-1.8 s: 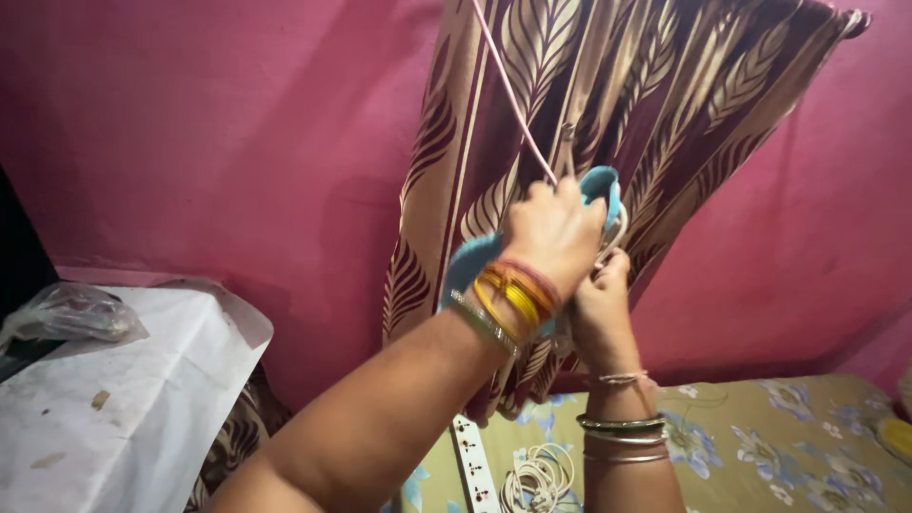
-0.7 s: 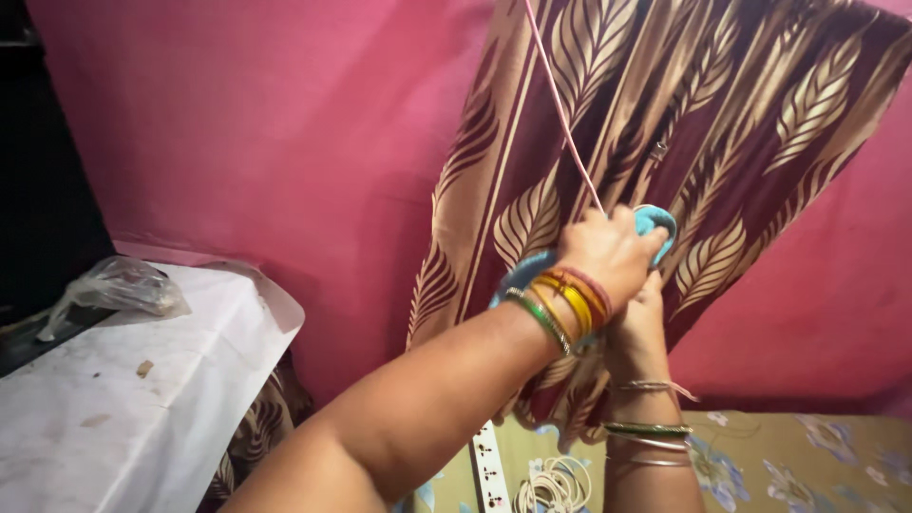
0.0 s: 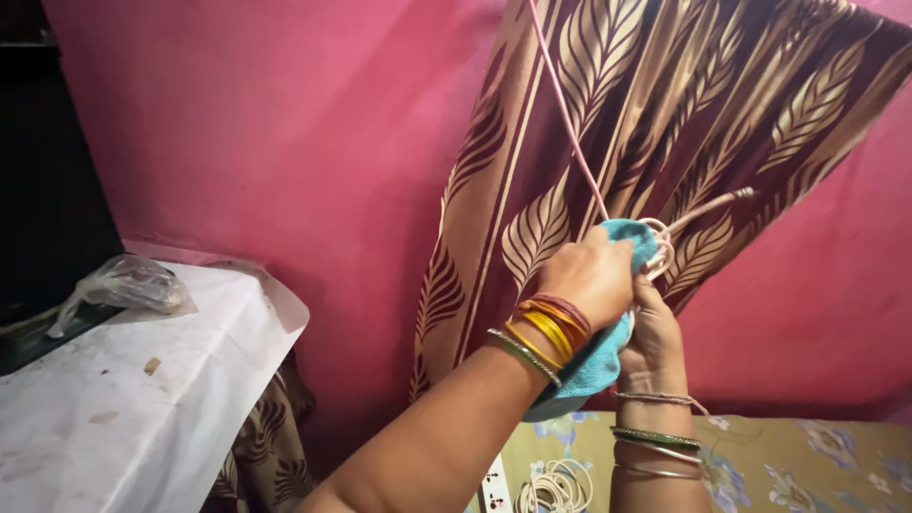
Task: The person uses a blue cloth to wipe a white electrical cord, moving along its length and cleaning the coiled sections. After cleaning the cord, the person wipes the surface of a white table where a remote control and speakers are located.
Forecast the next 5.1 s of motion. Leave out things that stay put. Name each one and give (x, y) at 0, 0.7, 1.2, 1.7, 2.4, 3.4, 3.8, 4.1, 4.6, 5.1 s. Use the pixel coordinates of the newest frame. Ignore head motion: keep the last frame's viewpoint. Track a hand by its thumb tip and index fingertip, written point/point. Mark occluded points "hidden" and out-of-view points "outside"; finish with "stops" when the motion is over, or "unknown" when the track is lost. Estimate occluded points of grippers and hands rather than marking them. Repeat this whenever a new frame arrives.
blue cloth: (598, 342) (574, 387) (573, 356) (589, 365) (587, 393) (569, 401) (608, 347) (609, 332) (618, 325) (622, 331)
white coiled cord with metal connector: (656, 256) (650, 260) (655, 255) (663, 251) (654, 248) (661, 264) (658, 263) (672, 254) (676, 249) (683, 257)
left hand: (622, 275)/(619, 266) (641, 338)/(624, 313) (671, 368)/(622, 297) (675, 366)/(643, 289) (666, 337)/(642, 273) (653, 369)/(623, 309) (659, 269)/(655, 242) (677, 262)/(663, 245) (695, 253)/(686, 236) (695, 255)/(678, 247)
right hand: (642, 274)/(620, 264) (646, 270)/(629, 283) (661, 262)/(631, 263) (673, 268)/(640, 266) (653, 274)/(643, 263) (663, 274)/(642, 263) (638, 291)/(616, 277) (623, 304)/(609, 288) (633, 311)/(607, 294) (638, 305)/(610, 293)

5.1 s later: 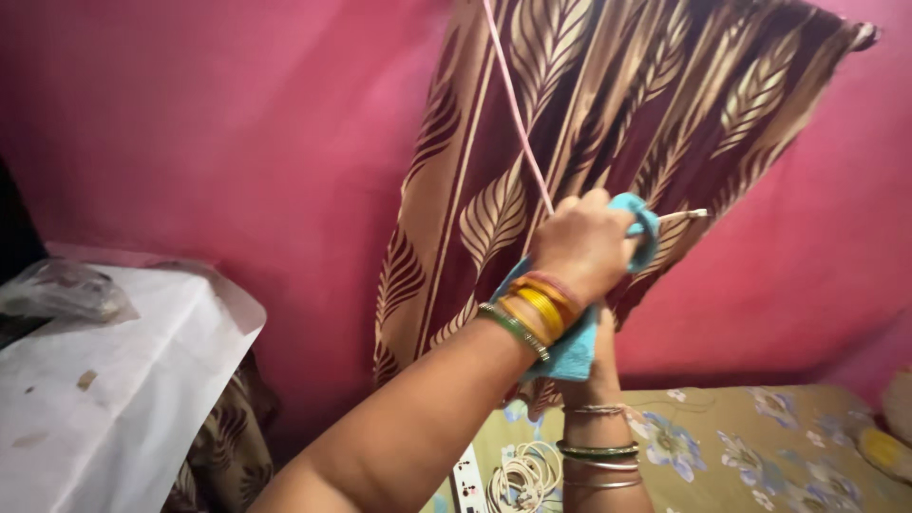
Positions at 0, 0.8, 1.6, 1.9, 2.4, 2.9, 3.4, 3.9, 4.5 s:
blue cloth: (576, 316) (563, 317) (539, 353) (568, 336) (562, 352) (560, 369) (482, 345) (549, 377) (516, 394)
white coiled cord with metal connector: (634, 239) (614, 233) (566, 232) (599, 215) (613, 238) (617, 235) (607, 232) (623, 228) (584, 220)
left hand: (640, 237)/(625, 230) (614, 245)/(605, 235) (582, 266)/(571, 257) (620, 248)/(608, 236) (602, 262)/(593, 236) (632, 295)/(584, 267) (622, 307)/(573, 259) (606, 350)/(594, 270) (566, 274)/(561, 264)
right hand: (594, 289)/(567, 279) (565, 293)/(560, 271) (543, 306)/(545, 291) (573, 290)/(573, 273) (606, 280)/(583, 267) (616, 269)/(598, 262) (619, 270)/(596, 258) (620, 272)/(596, 261) (578, 267)/(556, 253)

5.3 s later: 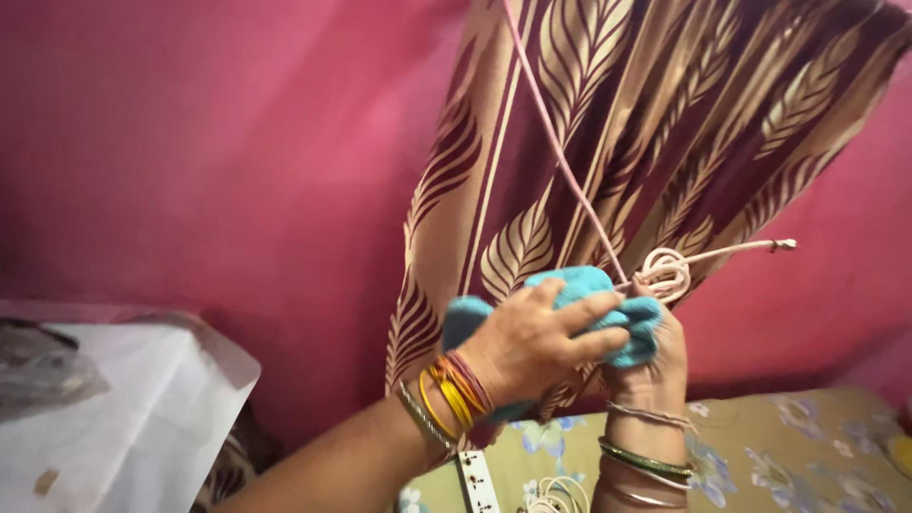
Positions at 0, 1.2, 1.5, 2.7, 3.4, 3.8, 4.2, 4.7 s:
blue cloth: (563, 306) (529, 377) (511, 357) (498, 360) (538, 297) (472, 293) (433, 233) (352, 73)
white coiled cord with metal connector: (658, 276) (638, 238) (622, 216) (620, 200) (636, 158) (568, 147) (493, 52) outside
left hand: (597, 367)/(627, 339) (562, 252)/(576, 260) (562, 265)/(497, 234) (586, 256)/(577, 203) (581, 178)/(607, 175) (495, 173)/(536, 176) (433, 94)/(448, 71) (479, 3)/outside
right hand: (642, 279)/(629, 284) (690, 249)/(615, 223) (635, 185)/(603, 194) (676, 226)/(616, 174) (679, 178)/(627, 165) (573, 106)/(538, 103) (533, 100)/(530, 107) (563, 69)/(553, 76)

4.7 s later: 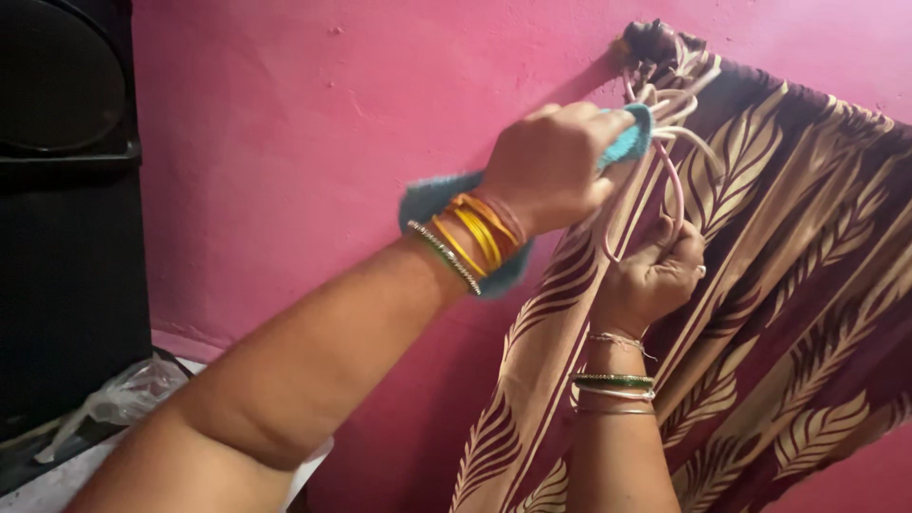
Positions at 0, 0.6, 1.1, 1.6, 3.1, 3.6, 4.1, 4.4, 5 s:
blue cloth: (492, 207) (480, 53) (661, 117) (655, 95) (555, 112) (539, 133) (450, 238) (459, 239) (487, 263)
white coiled cord with metal connector: (663, 125) (660, 163) (679, 150) (662, 152) (630, 158) (620, 147) (593, 142) (591, 148) (621, 160)
left hand: (605, 170)/(625, 116) (636, 110)/(639, 98) (625, 99)/(638, 94) (633, 96)/(640, 89) (563, 145)/(601, 136) (546, 132)/(600, 122) (563, 178)/(565, 135) (551, 197)/(565, 143) (555, 218)/(583, 152)
right hand: (669, 222)/(659, 226) (685, 233)/(686, 233) (690, 228)/(701, 225) (651, 230)/(652, 214) (609, 254)/(614, 222) (593, 248)/(615, 218) (580, 229)/(607, 203) (581, 221)/(593, 207) (671, 221)/(664, 220)

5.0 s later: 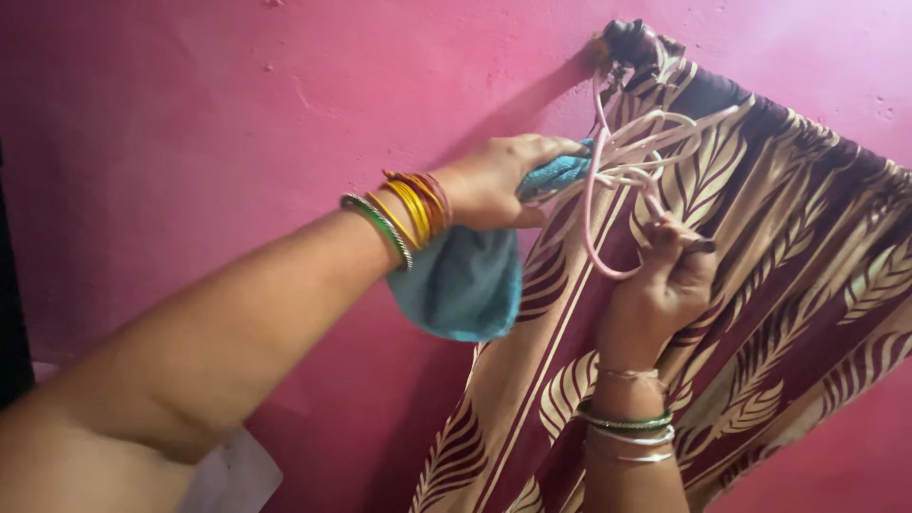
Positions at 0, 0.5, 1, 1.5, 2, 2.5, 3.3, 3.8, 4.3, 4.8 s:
blue cloth: (463, 271) (503, 232) (477, 328) (515, 313) (455, 355) (527, 370) (449, 462) (423, 378) (430, 293) (440, 285)
white coiled cord with metal connector: (620, 157) (596, 148) (637, 185) (630, 216) (592, 268) (548, 251) (519, 223) (546, 222) (555, 227) (547, 235)
left hand: (542, 221)/(575, 143) (540, 233)/(504, 191) (561, 243)/(552, 225) (575, 217)/(551, 214) (505, 262)/(474, 267) (548, 347)/(561, 313) (426, 351)/(455, 365) (401, 200)/(413, 199) (501, 155)/(494, 180) (547, 206)/(573, 199)
right hand: (674, 230)/(665, 228) (624, 224)/(623, 242) (674, 243)/(636, 245) (672, 292)/(642, 297) (696, 364)/(665, 364) (576, 404)/(596, 361) (509, 211)/(502, 206) (572, 223)/(542, 198) (559, 245)/(544, 230) (539, 237)/(563, 205)

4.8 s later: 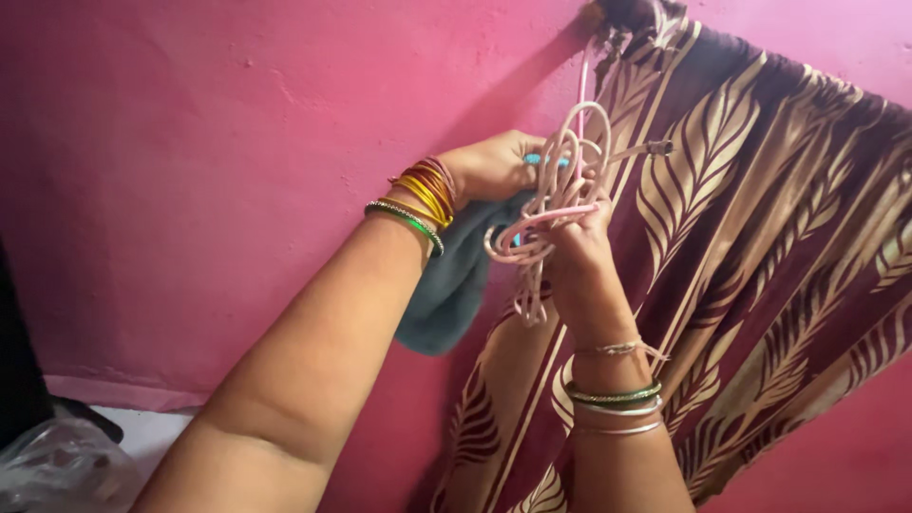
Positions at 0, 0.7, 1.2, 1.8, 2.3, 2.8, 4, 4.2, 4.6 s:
blue cloth: (453, 271) (433, 366) (458, 331) (437, 352) (417, 278) (482, 283) (431, 326) (441, 335) (473, 368)
white coiled cord with metal connector: (556, 211) (558, 192) (532, 188) (482, 201) (515, 212) (518, 244) (493, 224) stops
left hand: (552, 181)/(578, 172) (556, 225)/(530, 191) (512, 211)/(489, 187) (478, 237)/(478, 240) (490, 228)/(417, 163) (502, 209)/(496, 192) (437, 277)/(405, 248) (436, 308)/(410, 285) (473, 398)/(456, 373)
right hand: (549, 213)/(569, 179) (545, 218)/(596, 151) (525, 207)/(564, 168) (493, 201)/(486, 206) (519, 210)/(508, 209) (533, 213)/(506, 207) (525, 244)/(518, 231) (489, 273)/(505, 251) (547, 305)/(548, 286)

